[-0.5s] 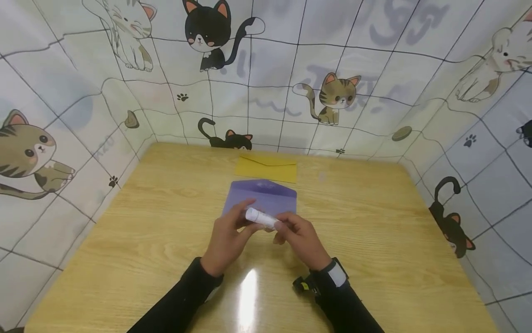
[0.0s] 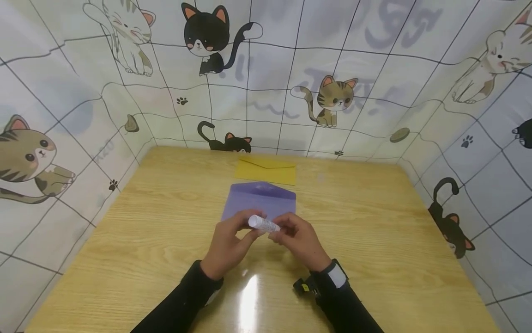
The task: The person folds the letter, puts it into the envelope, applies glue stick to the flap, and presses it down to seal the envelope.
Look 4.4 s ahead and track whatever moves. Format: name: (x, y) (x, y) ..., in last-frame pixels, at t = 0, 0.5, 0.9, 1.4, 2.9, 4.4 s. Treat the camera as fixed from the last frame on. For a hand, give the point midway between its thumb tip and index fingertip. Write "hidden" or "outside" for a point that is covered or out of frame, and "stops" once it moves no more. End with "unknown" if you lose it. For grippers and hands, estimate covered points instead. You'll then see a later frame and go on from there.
white glue stick: (264, 224) (263, 225) (269, 221) (262, 222) (264, 235) (263, 233)
left hand: (266, 224) (266, 222) (266, 226) (270, 228) (270, 237) (268, 235)
right hand: (275, 231) (270, 231) (278, 222) (270, 225) (276, 247) (272, 247)

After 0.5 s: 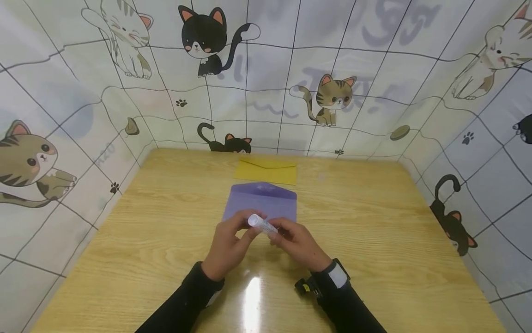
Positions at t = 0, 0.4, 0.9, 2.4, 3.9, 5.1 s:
left hand: (265, 223) (266, 226) (270, 228) (270, 237) (268, 235) (266, 231)
right hand: (271, 231) (279, 222) (271, 225) (276, 247) (272, 247) (270, 239)

